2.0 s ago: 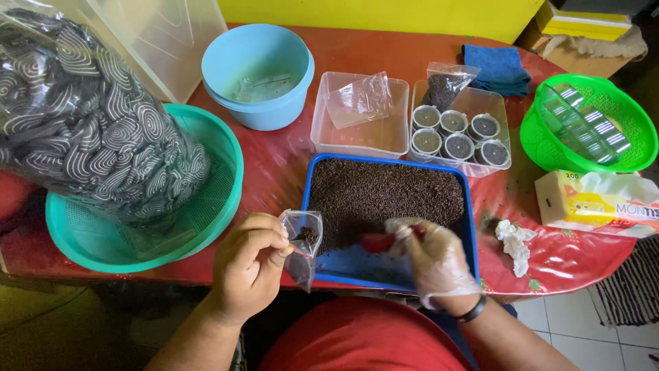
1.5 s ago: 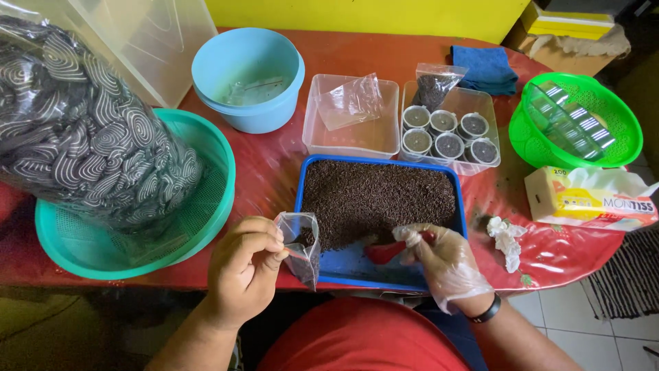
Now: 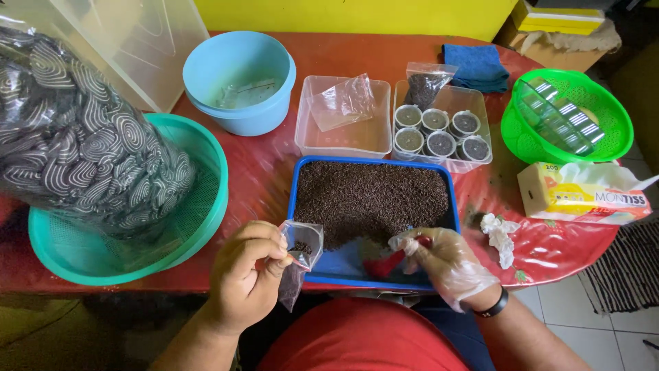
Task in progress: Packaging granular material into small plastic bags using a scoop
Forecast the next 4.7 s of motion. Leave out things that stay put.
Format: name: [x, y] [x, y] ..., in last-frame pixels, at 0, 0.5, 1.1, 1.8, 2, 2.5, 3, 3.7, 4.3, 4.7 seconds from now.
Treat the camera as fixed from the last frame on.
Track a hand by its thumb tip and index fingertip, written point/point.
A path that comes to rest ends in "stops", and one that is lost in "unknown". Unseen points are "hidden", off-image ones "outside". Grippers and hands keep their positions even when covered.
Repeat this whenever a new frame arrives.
small clear zip bag with granules: [298, 258] [346, 238] [348, 241] [342, 250] [358, 237] [379, 263] [368, 260] [367, 247] stops
red plastic scoop: [383, 265] [396, 267] [424, 241] [419, 252] [425, 272] [454, 267] [427, 275] [415, 244] [416, 242] [433, 240]
left hand: [285, 254]/[281, 255] [340, 235]/[336, 238] [340, 240]/[335, 239] [334, 245]/[329, 245] [350, 237]/[347, 240] [377, 277]/[373, 278] [366, 271]/[362, 264] [353, 258]/[359, 243] [350, 258]/[356, 248] [354, 255]/[361, 250]
right hand: [405, 242]/[393, 245] [419, 246]/[404, 247] [452, 225]/[437, 224] [446, 229]/[432, 230] [447, 249]/[433, 252] [464, 249]/[451, 250] [447, 255]/[431, 256] [439, 233]/[425, 228] [450, 233]/[436, 226] [459, 238]/[450, 230]

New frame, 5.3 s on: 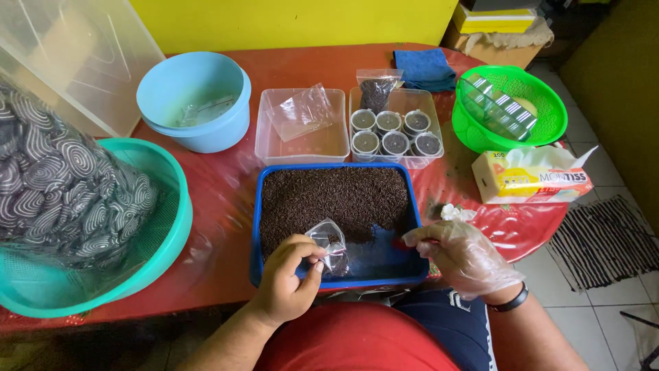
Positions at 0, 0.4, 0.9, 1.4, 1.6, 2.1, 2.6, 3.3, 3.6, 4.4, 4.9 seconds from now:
small clear zip bag with granules: [329, 247] [327, 251] [334, 251] [324, 247] [331, 254] [339, 249] [352, 259] [344, 256] [343, 247] [335, 247] [323, 240]
red plastic scoop: [404, 243] [405, 241] [380, 255] [375, 258] [367, 264] [372, 267] [381, 276] [384, 277] [381, 268] [383, 261] [374, 244]
left hand: [317, 261]/[322, 254] [318, 257]/[318, 255] [321, 265]/[333, 255] [319, 250]/[322, 249] [326, 257]/[325, 261] [349, 277]/[341, 274] [338, 272]/[342, 266] [354, 284]/[329, 220] [350, 259]/[336, 222] [343, 261]/[321, 223] [329, 248]/[316, 218]
right hand: [422, 243]/[405, 243] [425, 243]/[415, 239] [398, 249]/[394, 251] [369, 268]/[365, 259] [378, 262]/[369, 258] [371, 277]/[353, 256] [365, 277]/[355, 270] [367, 278]/[361, 264] [370, 271]/[357, 259] [377, 266]/[370, 257] [395, 244]/[394, 250]

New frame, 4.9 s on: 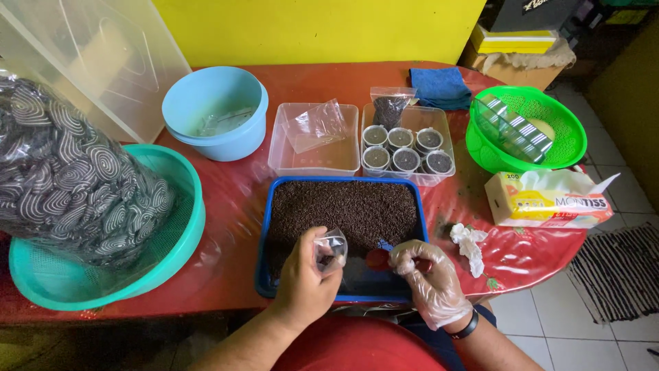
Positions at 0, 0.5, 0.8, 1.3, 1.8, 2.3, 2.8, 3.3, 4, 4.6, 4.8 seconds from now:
red plastic scoop: [380, 260] [381, 263] [375, 253] [377, 244] [340, 234] [392, 257] [379, 246] [373, 225] [396, 263] [387, 268] [378, 249]
left hand: [335, 261]/[324, 231] [330, 260]/[311, 229] stops
right hand: [401, 262]/[400, 267] [397, 256]/[392, 260] [392, 254]/[389, 262] [415, 233]/[401, 239] [383, 253]/[374, 256] [415, 245]/[405, 254] [398, 238]/[389, 237] [421, 220]/[405, 219] [418, 247]/[409, 253] [407, 252]/[400, 256] [402, 244]/[393, 245]

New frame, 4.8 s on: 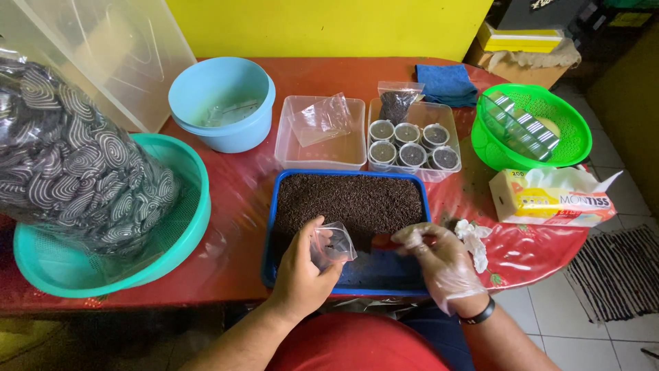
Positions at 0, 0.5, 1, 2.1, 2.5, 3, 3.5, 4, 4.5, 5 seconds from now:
red plastic scoop: [384, 242] [380, 248] [384, 236] [372, 258] [372, 248] [375, 241] [381, 220] [351, 230] [387, 247] [386, 235]
right hand: [409, 237]/[400, 238] [399, 236]/[391, 240] [410, 223]/[395, 227] [400, 239]/[386, 247] [396, 228]/[384, 237] [402, 225]/[389, 227] [431, 214]/[416, 212] [399, 240]/[393, 235] [417, 228]/[403, 237] [413, 218]/[397, 224]

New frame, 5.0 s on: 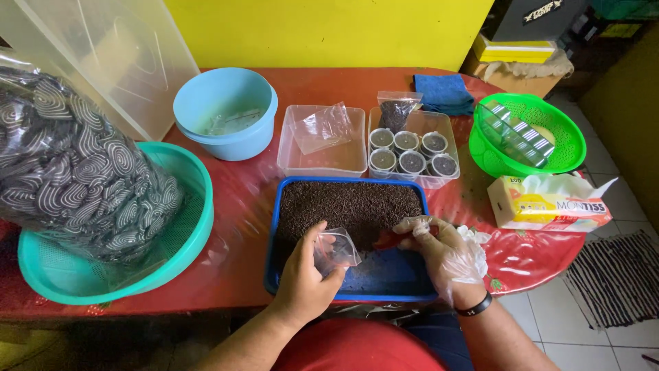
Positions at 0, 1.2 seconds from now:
red plastic scoop: [388, 240] [387, 255]

